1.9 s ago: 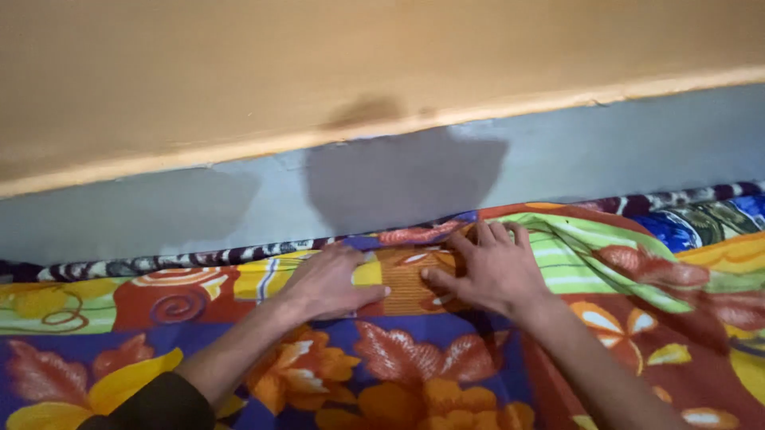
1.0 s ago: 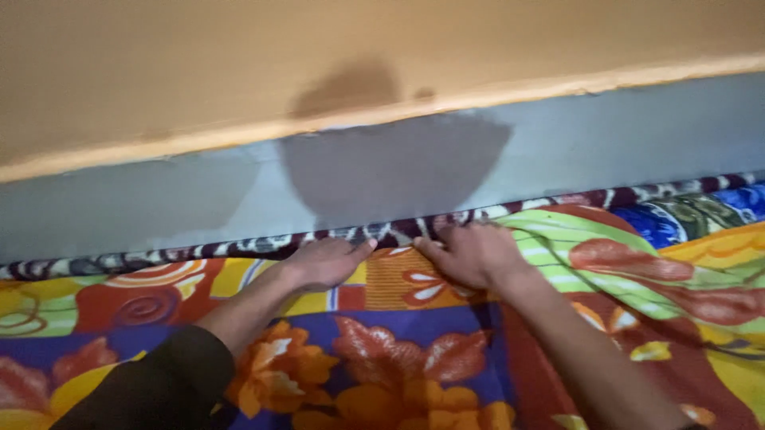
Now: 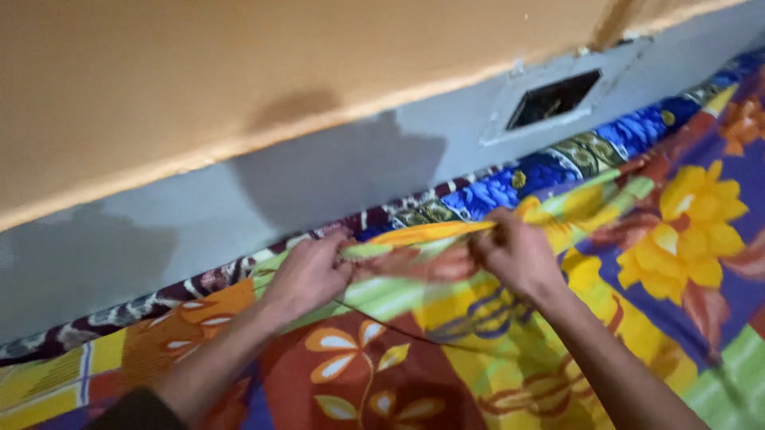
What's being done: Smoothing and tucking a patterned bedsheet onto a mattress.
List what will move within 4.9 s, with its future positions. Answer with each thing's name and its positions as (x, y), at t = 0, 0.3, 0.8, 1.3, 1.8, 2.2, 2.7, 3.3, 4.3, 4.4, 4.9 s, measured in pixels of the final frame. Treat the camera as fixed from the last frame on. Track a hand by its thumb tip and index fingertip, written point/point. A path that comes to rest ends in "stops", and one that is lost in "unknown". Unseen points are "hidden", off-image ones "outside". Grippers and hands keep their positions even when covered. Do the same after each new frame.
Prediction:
colorful floral patterned bedsheet: (454, 322) (443, 296) (433, 297) (417, 289) (404, 292) (417, 280) (368, 321) (363, 333) (594, 254) (598, 240) (609, 227)
left hand: (354, 275)/(348, 263) (370, 273)/(362, 227) (401, 265)/(360, 231) (399, 264)/(360, 234) (386, 228)/(360, 255) (389, 214)/(369, 254) (326, 234)/(320, 263) (307, 252)/(305, 263) (537, 220)/(524, 198) (544, 205)/(529, 190) (547, 196)/(539, 176)
right hand: (476, 242)/(479, 229) (464, 207)/(476, 174) (435, 241)/(425, 205) (432, 249)/(419, 214) (420, 235)/(440, 226) (430, 237)/(441, 234) (426, 212)/(438, 219) (444, 200)/(461, 218) (641, 191)/(634, 175) (651, 153)/(646, 146) (679, 132)/(692, 86)

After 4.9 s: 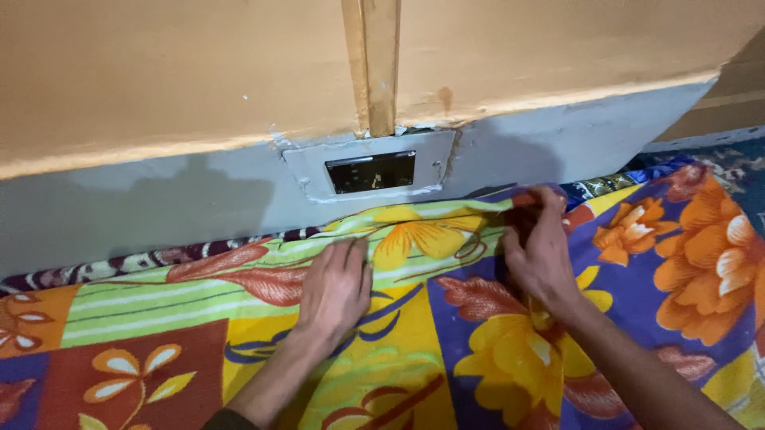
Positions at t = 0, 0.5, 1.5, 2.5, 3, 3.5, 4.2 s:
colorful floral patterned bedsheet: (412, 317) (397, 321) (398, 355) (508, 322) (543, 336) (533, 342) (480, 350)
left hand: (368, 269)/(365, 247) (385, 273)/(353, 234) (379, 260)/(371, 268) (474, 285)/(452, 266) (469, 316)/(458, 299) (459, 321)/(471, 314) (462, 269)/(443, 277)
right hand: (508, 231)/(527, 186) (420, 245)/(431, 209) (462, 302)/(460, 265) (579, 279)/(568, 250) (644, 246)/(626, 233) (682, 151)/(679, 161) (535, 289)/(542, 289)

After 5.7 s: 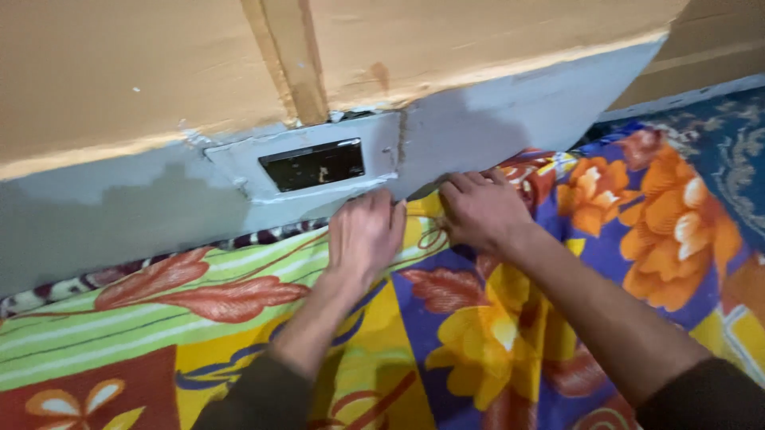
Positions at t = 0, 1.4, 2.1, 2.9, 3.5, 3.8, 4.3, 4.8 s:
colorful floral patterned bedsheet: (418, 311) (238, 344) (238, 332) (179, 380) outside outside (190, 380) (479, 332)
left hand: (406, 217)/(386, 220) (223, 259)/(217, 272) (220, 244)/(210, 278) (140, 351)/(135, 314) (106, 349)/(89, 319) (100, 343)/(83, 314) (109, 345)/(94, 313) (423, 294)/(424, 282)
right hand: (435, 221)/(439, 193) (240, 272)/(275, 258) (251, 246)/(294, 263) (187, 382)/(172, 352) (67, 312)/(110, 306) (61, 305)/(105, 328) (194, 325)/(189, 306) (608, 280)/(670, 262)

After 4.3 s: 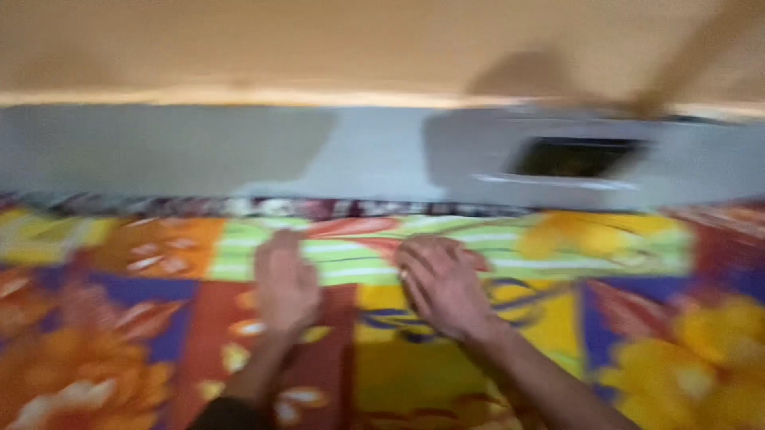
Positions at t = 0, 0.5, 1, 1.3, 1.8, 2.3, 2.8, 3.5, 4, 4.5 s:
colorful floral patterned bedsheet: (377, 317) (652, 369) outside outside outside outside outside outside outside outside
left hand: (304, 263)/(300, 232) (639, 313)/(632, 301) (732, 282)/(756, 249) (728, 288)/(763, 250) (711, 296)/(711, 264) outside outside outside outside outside
right hand: (403, 271)/(399, 252) outside outside outside outside outside outside outside outside outside

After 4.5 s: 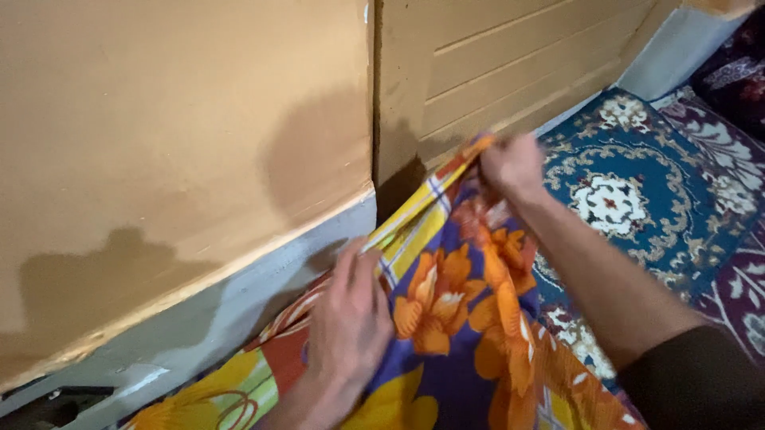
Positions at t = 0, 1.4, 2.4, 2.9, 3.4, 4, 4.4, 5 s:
colorful floral patterned bedsheet: (430, 334) (406, 412) outside (391, 415) outside outside outside outside
left hand: (375, 286)/(378, 253) (377, 373)/(355, 350) (355, 332)/(351, 306) (362, 311)/(338, 302) outside (247, 407)/(252, 381) (217, 389)/(218, 368) (252, 388)/(223, 362)
right hand: (498, 156)/(484, 169) (380, 315)/(398, 283) (424, 293)/(436, 293) (385, 390)/(427, 397) (367, 347)/(365, 356) (341, 329)/(342, 323) (312, 309)/(313, 305) (275, 341)/(321, 322)

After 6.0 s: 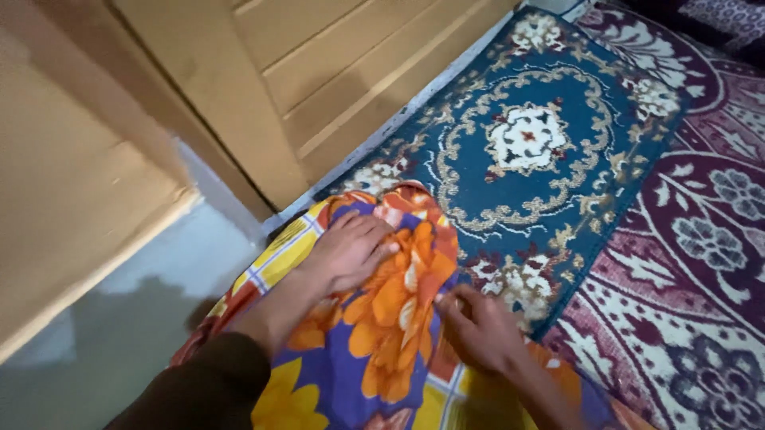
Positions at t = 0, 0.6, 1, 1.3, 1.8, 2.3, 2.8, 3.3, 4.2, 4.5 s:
colorful floral patterned bedsheet: (377, 328) (363, 322) (350, 333) (346, 330) (331, 340) (340, 361) (332, 361) (304, 348) (286, 355) (263, 389)
left hand: (401, 252)/(392, 237) (392, 249)/(355, 252) (390, 245)/(363, 246) (349, 221)/(337, 241) (380, 206)/(366, 236) (336, 272)/(327, 266) (276, 289)/(252, 280) (248, 295)/(232, 295) (234, 362)/(239, 315) (181, 393)/(157, 397)
right hand: (441, 295)/(442, 309) (380, 222)/(365, 265) (370, 246)/(360, 287) (399, 226)/(372, 280) (413, 196)/(373, 240) (404, 254)/(409, 247) (365, 221)/(364, 219) (353, 187)/(344, 198) (284, 254)/(277, 239) (245, 295)/(238, 281)

